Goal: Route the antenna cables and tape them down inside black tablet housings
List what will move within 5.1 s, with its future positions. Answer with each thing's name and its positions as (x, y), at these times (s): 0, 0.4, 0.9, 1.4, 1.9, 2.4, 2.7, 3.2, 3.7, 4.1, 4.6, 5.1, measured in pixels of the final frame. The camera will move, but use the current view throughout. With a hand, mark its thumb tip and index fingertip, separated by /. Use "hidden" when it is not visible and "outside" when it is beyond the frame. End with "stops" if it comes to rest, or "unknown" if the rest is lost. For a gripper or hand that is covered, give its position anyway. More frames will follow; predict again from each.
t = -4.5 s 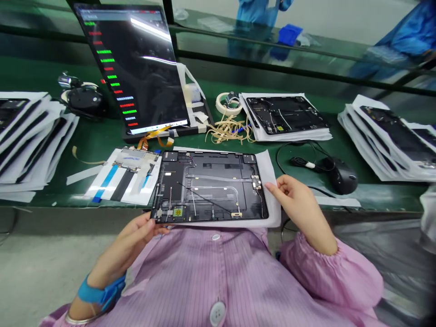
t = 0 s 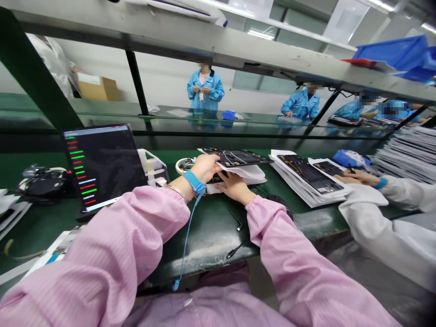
black tablet housing on white sheet: (235, 157) (215, 201) (174, 254) (169, 256) stops
straight flat ribbon cable: hidden hidden hidden hidden (209, 222) (207, 235) (196, 239) (231, 243) (218, 243) (197, 238) (188, 239) (186, 241)
tan adhesive backing strip: hidden hidden hidden hidden hidden hidden hidden (178, 225) (174, 182) hidden hidden hidden
left hand: (218, 147)/(220, 149) (149, 209)/(156, 186) (108, 265)/(119, 241) (160, 244)/(159, 245) (201, 224)/(208, 222) (202, 232)/(206, 232) (197, 237)/(203, 240) (171, 216)/(171, 223) (176, 180)/(175, 182) (192, 242)/(192, 238) (173, 238)/(171, 244) (177, 234)/(175, 227)
right hand: (216, 183)/(217, 173) (247, 187)/(241, 184) (215, 225)/(218, 216) (171, 244)/(174, 242) (205, 219)/(200, 222) (209, 238)/(210, 238) (200, 238)/(199, 239) (248, 245)/(253, 251) (226, 243)/(231, 249) (217, 226)/(211, 227) (207, 252)/(203, 242) (208, 254)/(202, 239)

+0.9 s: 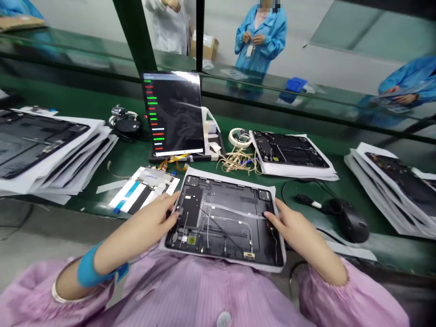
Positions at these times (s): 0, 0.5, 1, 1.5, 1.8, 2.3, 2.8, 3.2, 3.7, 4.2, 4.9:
straight flat ribbon cable: hidden hidden (285, 211) (275, 222) (263, 221) (298, 239) (288, 235) (259, 219) (243, 214) (240, 215) (236, 213)
tan adhesive backing strip: hidden hidden hidden hidden hidden (237, 198) (239, 153) hidden hidden hidden hidden
left hand: (178, 210)/(183, 192) (217, 208)/(215, 208) (280, 211)/(280, 209) (272, 217)/(274, 219) (269, 222)/(270, 225) (231, 188)/(230, 193) (244, 153)/(239, 154) (254, 221)/(248, 215) (229, 208)/(226, 212) (233, 205)/(229, 197) (231, 209)/(226, 198)
right hand: (269, 211)/(270, 202) (224, 211)/(228, 211) (280, 206)/(270, 206) (277, 226)/(275, 226) (268, 223)/(264, 222) (327, 253)/(332, 261) (302, 241)/(305, 248) (290, 218)/(278, 215) (261, 234)/(257, 222) (260, 235)/(256, 220) (249, 239)/(249, 216)

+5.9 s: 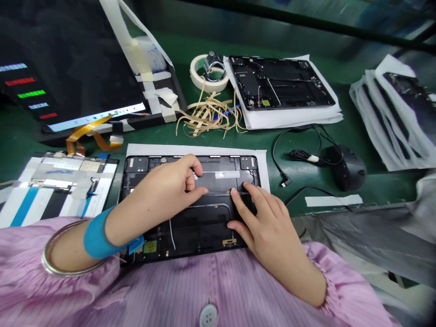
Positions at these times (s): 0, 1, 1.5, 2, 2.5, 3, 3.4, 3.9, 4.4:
straight flat ribbon cable: (213, 193) (208, 194) (203, 193) (181, 191) (177, 191) (175, 190) (183, 195) stops
L-shaped flat ribbon cable: hidden hidden hidden hidden hidden hidden (192, 205) (190, 211) (271, 235)
left hand: (205, 189)/(198, 177) (191, 195)/(194, 179) (173, 187)/(175, 178) (170, 188)/(172, 178) (168, 188)/(172, 179) (169, 189)/(175, 180) (164, 182)/(170, 177) (180, 219)/(189, 195) (273, 246)/(269, 243)
right hand: (230, 221)/(232, 192) (221, 219)/(222, 195) (205, 220)/(206, 194) (187, 219)/(187, 191) (180, 219)/(181, 191) (181, 218)/(178, 191) (184, 214)/(185, 196) (215, 214)/(216, 197) (263, 248)/(281, 214)

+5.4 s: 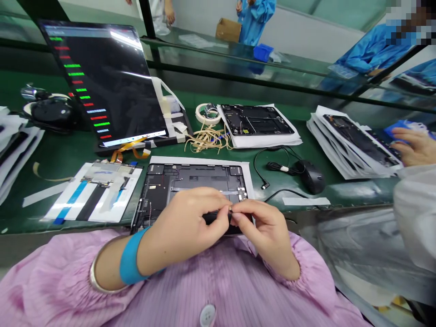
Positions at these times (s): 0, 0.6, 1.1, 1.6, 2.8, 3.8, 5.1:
L-shaped flat ribbon cable: (221, 214) (219, 214) (218, 213) (221, 212) (232, 210) (211, 199) (203, 204)
left hand: (226, 210)/(232, 221) (222, 210)/(227, 221) (221, 209)/(227, 220) (216, 202)/(219, 211) (219, 195)/(237, 181) (200, 204)/(214, 193) (219, 234)/(222, 222)
right hand: (235, 213)/(228, 215) (232, 215)/(226, 222) (231, 214)/(226, 219) (233, 217)/(228, 221) (252, 221)/(247, 224) (225, 214)/(228, 217) (225, 211)/(229, 216)

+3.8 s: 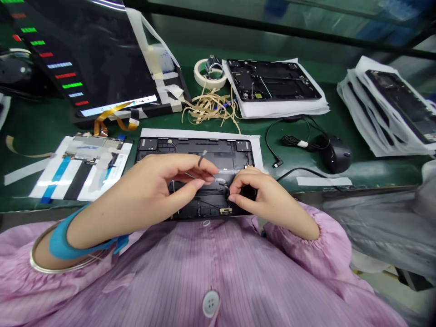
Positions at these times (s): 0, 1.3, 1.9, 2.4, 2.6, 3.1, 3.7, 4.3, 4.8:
L-shaped flat ribbon cable: (215, 179) (206, 184) (204, 185) (203, 185) (203, 185) (203, 185) (203, 185) (204, 178) (204, 179)
left hand: (200, 184)/(218, 172) (224, 217)/(227, 203) (222, 219)/(228, 205) (220, 219)/(227, 204) (219, 219)/(226, 204) (218, 220)/(226, 205) (219, 220)/(228, 203) (219, 220)/(225, 209) (225, 221)/(228, 203)

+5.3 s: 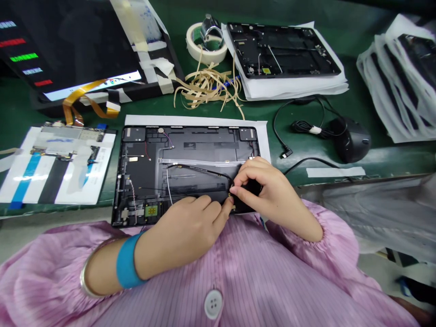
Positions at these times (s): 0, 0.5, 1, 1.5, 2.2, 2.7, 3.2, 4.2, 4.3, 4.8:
L-shaped flat ribbon cable: (203, 170) (204, 173) (204, 175) (203, 174) (222, 177) (222, 178) (227, 177) (212, 173) stops
left hand: (218, 218)/(230, 202) (218, 218)/(231, 201) (219, 217)/(231, 203) (218, 216)/(229, 204) (216, 171)/(210, 170) (226, 179)/(223, 177) (226, 172)/(222, 168) (204, 169)/(204, 165) (203, 171)/(201, 167) (202, 171)/(202, 168)
right hand: (236, 186)/(240, 192) (235, 185)/(239, 190) (232, 187)/(238, 191) (234, 188)/(239, 191) (240, 210)/(233, 201) (237, 211)/(232, 199) (236, 209)/(233, 194) (236, 199)/(229, 181) (235, 198)/(228, 178) (234, 193)/(222, 173)

